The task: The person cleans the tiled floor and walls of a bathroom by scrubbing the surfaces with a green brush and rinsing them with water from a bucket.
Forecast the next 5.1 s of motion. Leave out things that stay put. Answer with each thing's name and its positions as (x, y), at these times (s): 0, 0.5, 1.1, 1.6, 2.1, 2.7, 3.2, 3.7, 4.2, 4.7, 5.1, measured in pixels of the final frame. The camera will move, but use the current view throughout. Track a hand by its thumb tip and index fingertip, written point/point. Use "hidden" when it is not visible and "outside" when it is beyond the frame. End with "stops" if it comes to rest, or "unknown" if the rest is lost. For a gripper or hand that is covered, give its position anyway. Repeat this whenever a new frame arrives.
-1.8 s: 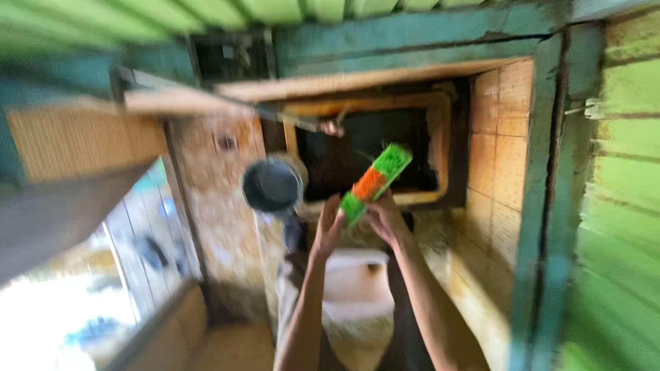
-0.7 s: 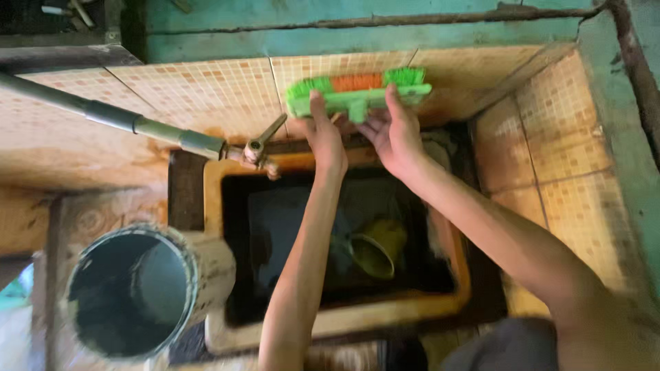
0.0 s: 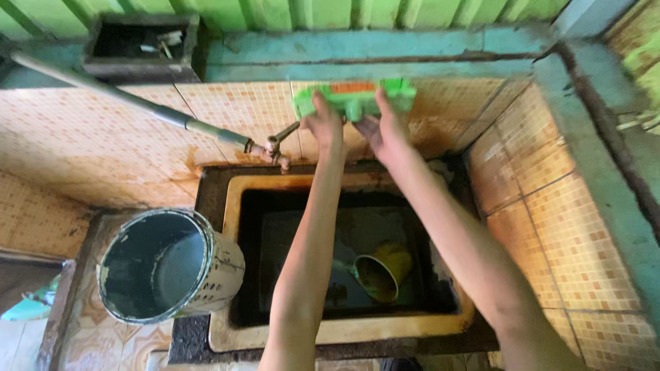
green and orange scrub brush: (354, 100) (353, 97) (349, 109) (354, 110) (351, 104) (358, 132) (367, 125) (384, 122) (405, 111) (400, 125) (403, 111)
left hand: (321, 98)/(327, 104) (321, 94)/(329, 100) (318, 108)/(321, 115) (326, 108)/(323, 114) (323, 100)/(326, 103) (332, 119)/(331, 124) (341, 113)/(337, 119) (361, 110)/(355, 118) (386, 95)/(359, 109) (386, 107)/(358, 126) (386, 100)/(359, 111)
right hand: (380, 94)/(370, 101) (384, 95)/(376, 101) (373, 106)/(366, 114) (379, 108)/(376, 110) (375, 100)/(373, 103) (378, 121)/(377, 124) (390, 115)/(388, 119) (407, 116)/(405, 121) (435, 105)/(426, 109) (428, 113)/(422, 117) (433, 107)/(422, 110)

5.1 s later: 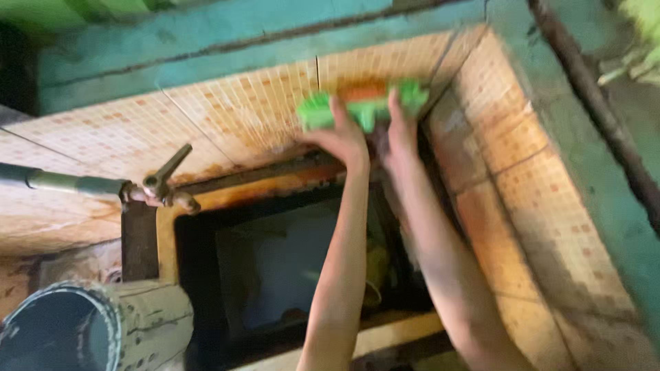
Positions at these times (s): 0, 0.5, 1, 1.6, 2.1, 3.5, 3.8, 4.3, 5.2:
green and orange scrub brush: (362, 105) (366, 111) (360, 128) (326, 134) (125, 345) (99, 290) (199, 262) (297, 160) (306, 159)
white paint bucket with dark interior: (93, 332) (93, 332) (93, 332) (93, 332) (93, 332) outside (71, 364) (126, 349) outside
left hand: (337, 99)/(311, 115) (342, 107)/(322, 124) (330, 120)/(312, 132) (313, 205)/(320, 222) (41, 370)/outside outside outside (130, 364)/outside (229, 234)/(213, 217)
right hand: (395, 94)/(386, 96) (400, 91)/(395, 104) (384, 103)/(398, 105) (326, 128)/(333, 112) (105, 363)/(58, 331) (93, 307)/(75, 272) (193, 267)/(174, 236) (285, 180)/(265, 173) (300, 165)/(273, 174)

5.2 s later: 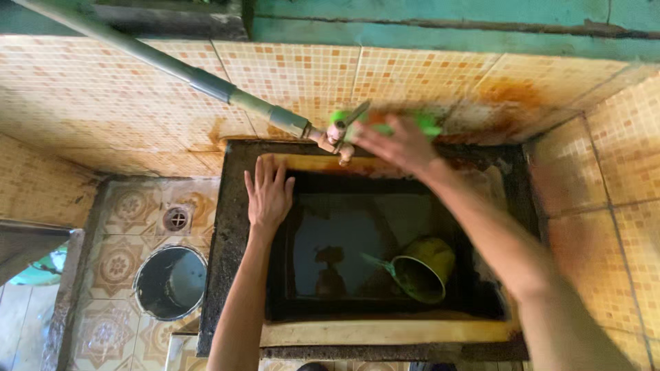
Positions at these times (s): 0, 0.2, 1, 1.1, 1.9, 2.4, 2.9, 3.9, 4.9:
green and orange scrub brush: (386, 125) (401, 89) (399, 109) (394, 114) (393, 110) (387, 111) (386, 110) (380, 124) (369, 120)
left hand: (293, 181)/(281, 162) (295, 181)/(284, 159) (353, 104)/(368, 111) (349, 109)/(363, 115) (352, 111)/(343, 111) (352, 101)/(346, 119) (351, 103)/(357, 113) (346, 119)/(343, 126) (340, 109)/(330, 124)
right hand: (376, 130)/(353, 131) (380, 109)/(371, 96) (392, 131)/(373, 118) (398, 138)/(375, 124) (448, 96)/(428, 107) (438, 100)/(422, 113) (434, 97)/(421, 105) (424, 114)/(415, 119) (407, 112)/(400, 121)

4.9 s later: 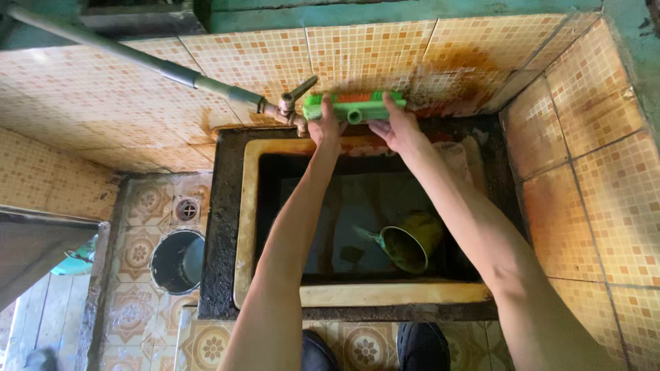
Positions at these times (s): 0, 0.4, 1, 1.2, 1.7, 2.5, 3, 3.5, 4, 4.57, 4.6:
green and orange scrub brush: (354, 107) (342, 116) (319, 94) (318, 85) (295, 113) (277, 101) (263, 82) (243, 95) (273, 116) (359, 127) (362, 126)
left hand: (327, 98)/(321, 114) (307, 102)/(310, 114) (287, 90)/(294, 100) (287, 79)/(292, 89) (267, 102)/(274, 114) (244, 90)/(244, 103) (228, 73)/(237, 96) (210, 84)/(217, 105) (251, 107)/(245, 126) (304, 120)/(295, 123) (293, 123)/(283, 120)
right hand: (386, 97)/(382, 107) (369, 105)/(370, 112) (345, 82)/(345, 88) (349, 77)/(349, 87) (326, 109)/(323, 111) (310, 98)/(307, 100) (299, 91)/(293, 91) (267, 89)/(278, 94) (294, 117)/(312, 102) (360, 137)/(344, 125) (362, 135)/(347, 124)

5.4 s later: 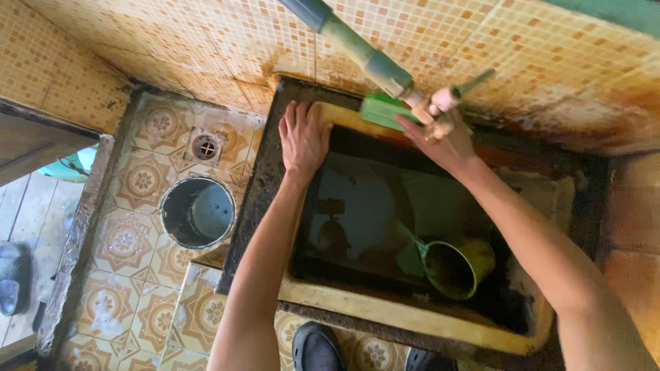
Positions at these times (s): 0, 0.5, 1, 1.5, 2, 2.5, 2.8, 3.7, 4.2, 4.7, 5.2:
green and orange scrub brush: (415, 118) (356, 100) (330, 94) (343, 96) (458, 137) (427, 198) (392, 210) (396, 199) (239, 187) (260, 206) (235, 162)
white paint bucket with dark interior: (197, 212) (197, 212) (197, 212) (197, 212) (197, 212) (197, 212) (197, 212) (197, 212) (197, 212) (216, 181) (108, 119)
left hand: (330, 126)/(318, 103) (330, 125)/(308, 112) (325, 125)/(305, 113) (330, 125)/(310, 111) (331, 128)/(309, 121) (407, 169)/(390, 166) (407, 178)/(384, 169) (378, 150)/(362, 150) (182, 187)/(159, 204) (207, 207)/(195, 197) (106, 156)/(61, 129)
right hand: (403, 127)/(412, 111) (362, 108)/(337, 99) (323, 98)/(304, 83) (336, 96)/(312, 85) (443, 141)/(426, 128) (424, 215)/(434, 187) (443, 246)/(452, 227) (414, 251)/(431, 199) (255, 209)/(264, 160) (271, 218)/(268, 190) (244, 163)/(233, 153)

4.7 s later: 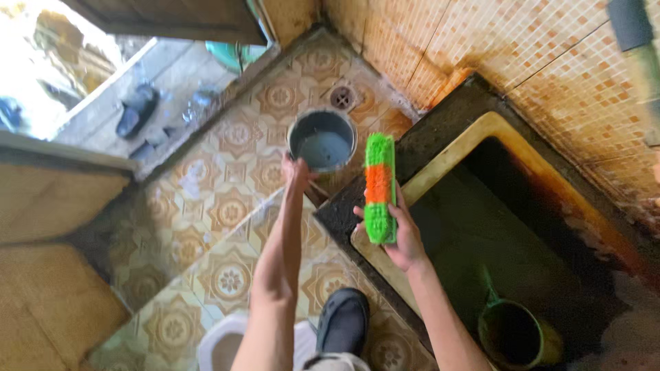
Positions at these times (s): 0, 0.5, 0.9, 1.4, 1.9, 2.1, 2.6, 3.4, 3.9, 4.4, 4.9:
green and orange scrub brush: (379, 189) (368, 139) (365, 132) (365, 130) (363, 135) (364, 135) (368, 131) (359, 133) (351, 135) (381, 133) (438, 111)
white paint bucket with dark interior: (322, 143) (303, 57) (291, 52) (311, 86) (325, 84) (331, 84) (330, 82) (320, 73) (320, 51) (305, 70) (309, 124)
left hand: (301, 161)/(293, 147) (275, 86)/(259, 49) (269, 81)/(254, 40) (292, 101)/(290, 64) (302, 102)/(310, 72) (306, 100)/(315, 74) (297, 98)/(307, 70) (298, 84)/(310, 58) (305, 60)/(318, 30) (268, 86)/(250, 61) (287, 139)/(268, 125)
right hand: (389, 204)/(389, 177) (377, 144)/(369, 130) (369, 141)/(367, 125) (365, 146)/(373, 128) (361, 149)/(370, 132) (360, 151)/(371, 134) (363, 148)/(376, 130) (361, 148)/(369, 129) (360, 147)/(358, 128) (388, 142)/(380, 124) (439, 119)/(447, 94)

